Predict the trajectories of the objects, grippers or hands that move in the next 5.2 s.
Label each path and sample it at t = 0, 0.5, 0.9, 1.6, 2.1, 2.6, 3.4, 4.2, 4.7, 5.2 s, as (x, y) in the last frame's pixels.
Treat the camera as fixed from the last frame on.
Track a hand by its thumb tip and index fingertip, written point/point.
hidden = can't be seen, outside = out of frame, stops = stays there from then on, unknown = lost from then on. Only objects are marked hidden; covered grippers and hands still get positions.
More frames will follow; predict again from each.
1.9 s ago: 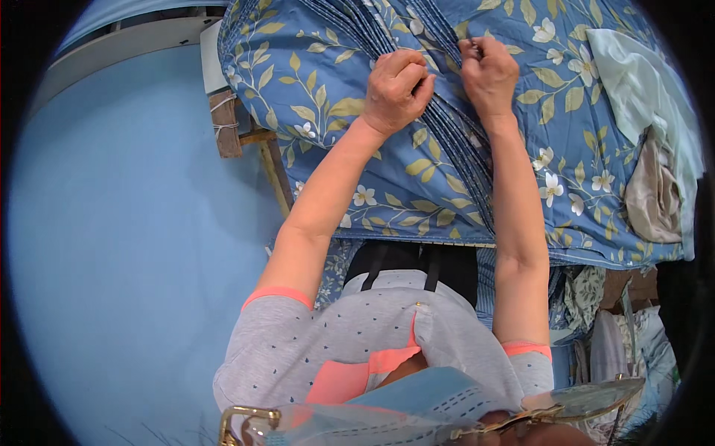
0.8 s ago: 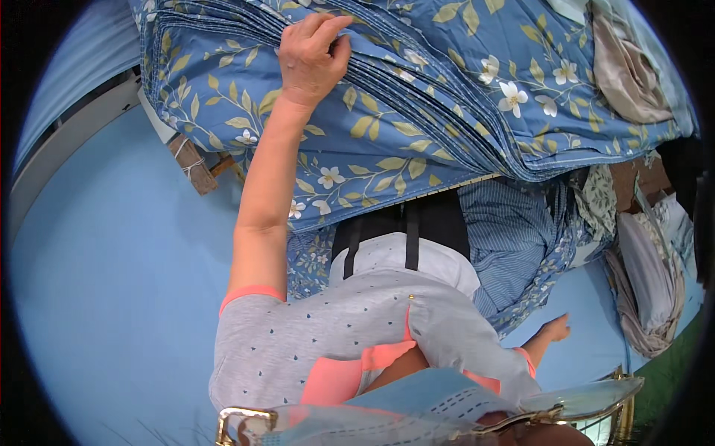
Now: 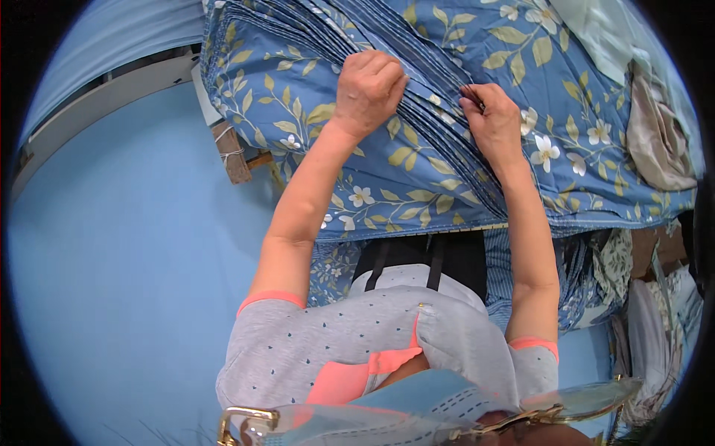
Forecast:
small black thread snips: (473, 97) (468, 110) (475, 97) (416, 32) (361, 4) (373, 4) (367, 1) (348, 19) (346, 21) (378, 26)
stack of blue floral fabric sheets: (445, 108) (432, 102) (431, 97) (424, 92) (424, 88) (427, 89) (425, 81) (414, 83) (411, 84) (409, 87)
left hand: (403, 77)/(399, 77) (401, 67)/(404, 65) (403, 71)/(408, 66) (399, 79)/(405, 69) (402, 83)/(408, 69) (404, 83)/(409, 70) (344, 13)/(340, 14) (331, 18)/(327, 21) (333, 16)/(328, 20) (225, 157)/(220, 159)
right hand: (465, 100)/(468, 90) (451, 108)/(456, 102) (459, 94)/(466, 88) (398, 32)/(400, 25) (341, 8)/(354, 6) (358, 4)/(367, 7) (350, 5)/(364, 9) (355, 25)/(351, 12) (354, 27)/(349, 15) (372, 31)/(376, 17)

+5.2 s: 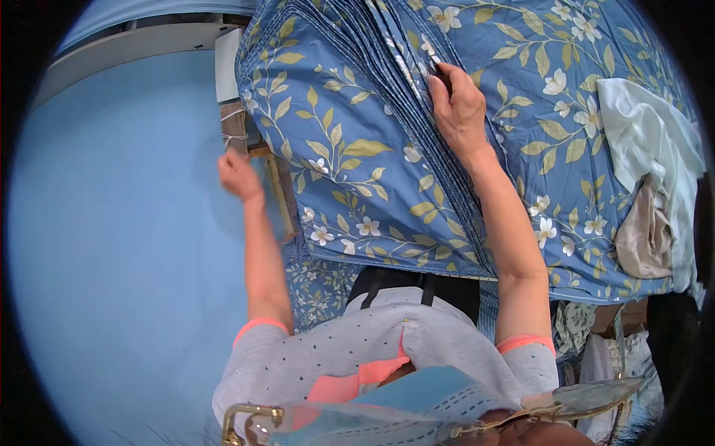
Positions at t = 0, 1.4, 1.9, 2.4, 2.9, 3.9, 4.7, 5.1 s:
small black thread snips: (440, 75) (478, 161) (476, 165) (491, 161) (472, 170) (503, 150) (482, 147) (480, 145)
stack of blue floral fabric sheets: (449, 145) (465, 160) (460, 160) (459, 152) (459, 154) (475, 170) (469, 180) (470, 178)
left hand: (239, 149)/(233, 150) (436, 70)/(447, 61) (419, 74)/(423, 72) (413, 80)/(416, 76) (428, 83)/(411, 75) (469, 133)/(482, 126) (472, 127)/(473, 128) (470, 130)/(471, 128)
right hand: (433, 78)/(442, 64) (475, 161)/(483, 152) (470, 162)/(478, 153) (481, 155)/(491, 154) (475, 170)/(479, 160) (491, 141)/(498, 142) (481, 159)/(491, 143) (483, 156)/(489, 142)

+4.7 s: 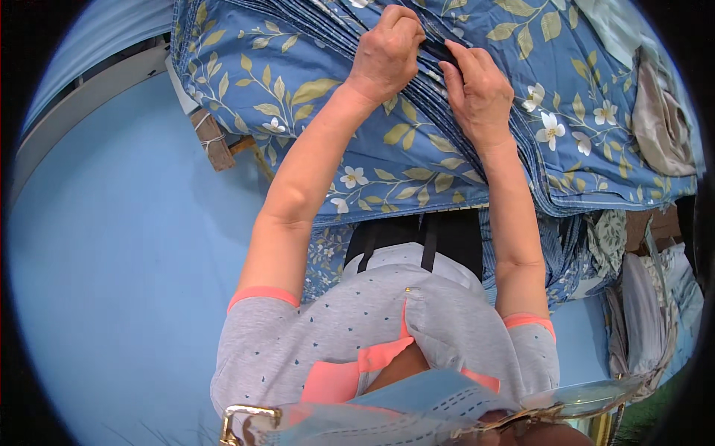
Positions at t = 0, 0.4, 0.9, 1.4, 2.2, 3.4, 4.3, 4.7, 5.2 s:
small black thread snips: (440, 50) (438, 50) (438, 49) (473, 72) (450, 77) (466, 88) (502, 126) (510, 127) (503, 115)
stack of blue floral fabric sheets: (438, 89) (440, 89) (441, 86) (441, 81) (438, 76) (438, 82) (462, 93) (460, 95) (444, 83)
left hand: (419, 31)/(421, 31) (421, 37)/(420, 34) (421, 39)/(423, 34) (213, 174)/(191, 174) (401, 25)/(417, 17) (364, 36)/(371, 27) (429, 55)/(442, 45) (422, 55)/(429, 53) (411, 64)/(413, 66)
right hand: (445, 63)/(449, 43) (446, 60)/(446, 43) (449, 58)/(448, 43) (457, 70)/(469, 55) (450, 80)/(458, 65) (469, 97)/(465, 78) (500, 133)/(509, 116) (503, 127)/(512, 114) (501, 114)/(502, 99)

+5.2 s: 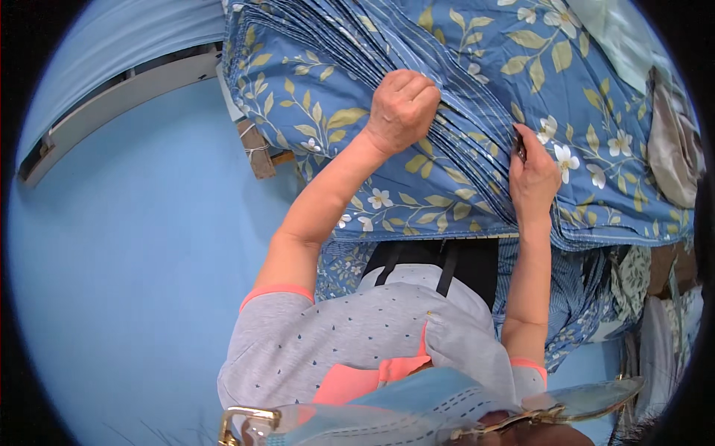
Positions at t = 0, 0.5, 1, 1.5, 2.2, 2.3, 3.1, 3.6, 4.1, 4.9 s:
small black thread snips: (520, 146) (509, 125) (504, 119) (481, 148) (504, 116) (506, 114) (494, 127) (478, 146) (469, 159) (492, 142)
stack of blue floral fabric sheets: (464, 115) (461, 115) (466, 110) (456, 110) (446, 97) (447, 98) (446, 102) (451, 104) (452, 112) (452, 115)
left hand: (433, 96)/(433, 98) (430, 98)/(434, 98) (434, 92)/(435, 92) (386, 35)/(393, 33) (376, 49)/(382, 45) (378, 48)/(383, 46) (395, 12)/(377, 18) (364, 21)/(350, 33) (355, 31)/(350, 17) (370, 48)/(376, 42)
right hand: (518, 145)/(519, 130) (504, 123)/(513, 113) (491, 121)/(503, 113) (487, 152)/(481, 133) (494, 114)/(507, 102) (494, 110)/(507, 100) (488, 120)/(498, 119) (487, 148)/(483, 138) (484, 161)/(471, 143) (500, 147)/(501, 135)

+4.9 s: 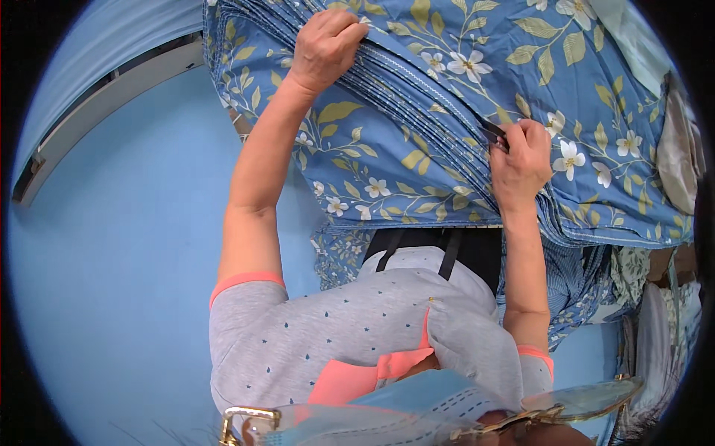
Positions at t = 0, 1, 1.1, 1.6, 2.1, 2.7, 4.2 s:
small black thread snips: (495, 134) (480, 156) (479, 146) (555, 250) (620, 245) (624, 165) (602, 157)
stack of blue floral fabric sheets: (452, 106) (450, 102) (445, 101) (462, 103) (508, 153) (485, 134) (514, 176)
left hand: (362, 34)/(368, 27) (347, 38)/(356, 35) (340, 34)/(350, 29) (358, 17)/(362, 6) (548, 224)/(579, 197) (526, 190)/(527, 160) (526, 178)/(530, 165)
right hand: (503, 140)/(505, 128) (497, 165)/(491, 144) (493, 161)/(487, 140) (558, 246)/(568, 238) (618, 235)/(632, 228) (609, 170)/(619, 161) (597, 156)/(604, 153)

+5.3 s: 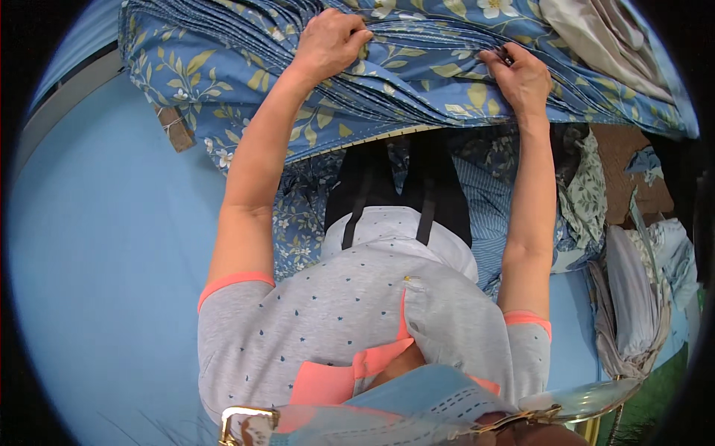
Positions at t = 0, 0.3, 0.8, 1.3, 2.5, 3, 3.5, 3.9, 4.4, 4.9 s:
small black thread snips: (505, 57) (505, 55) (438, 75) (422, 67) (462, 127) (449, 116) (470, 132) (460, 154) (434, 128) (430, 120)
stack of blue floral fabric sheets: (385, 61) (378, 73) (369, 74) (374, 67) (386, 67) (373, 78) (374, 77) (375, 83) stops
left hand: (365, 34)/(357, 34) (392, 53)/(382, 42) (397, 50)/(388, 58) (399, 53)/(394, 54) (391, 108)/(396, 91) (388, 116)/(388, 108) (414, 121)/(419, 110) (413, 145)/(411, 142) (414, 135)/(406, 135) (418, 133)/(410, 133)
right hand: (482, 53)/(501, 58) (482, 49)/(504, 57) (420, 65)/(426, 56) (414, 65)/(424, 64) (450, 123)/(450, 104) (432, 113)/(435, 109) (449, 123)/(451, 127) (438, 147)/(441, 145) (434, 138)/(439, 116) (431, 133)/(435, 116)

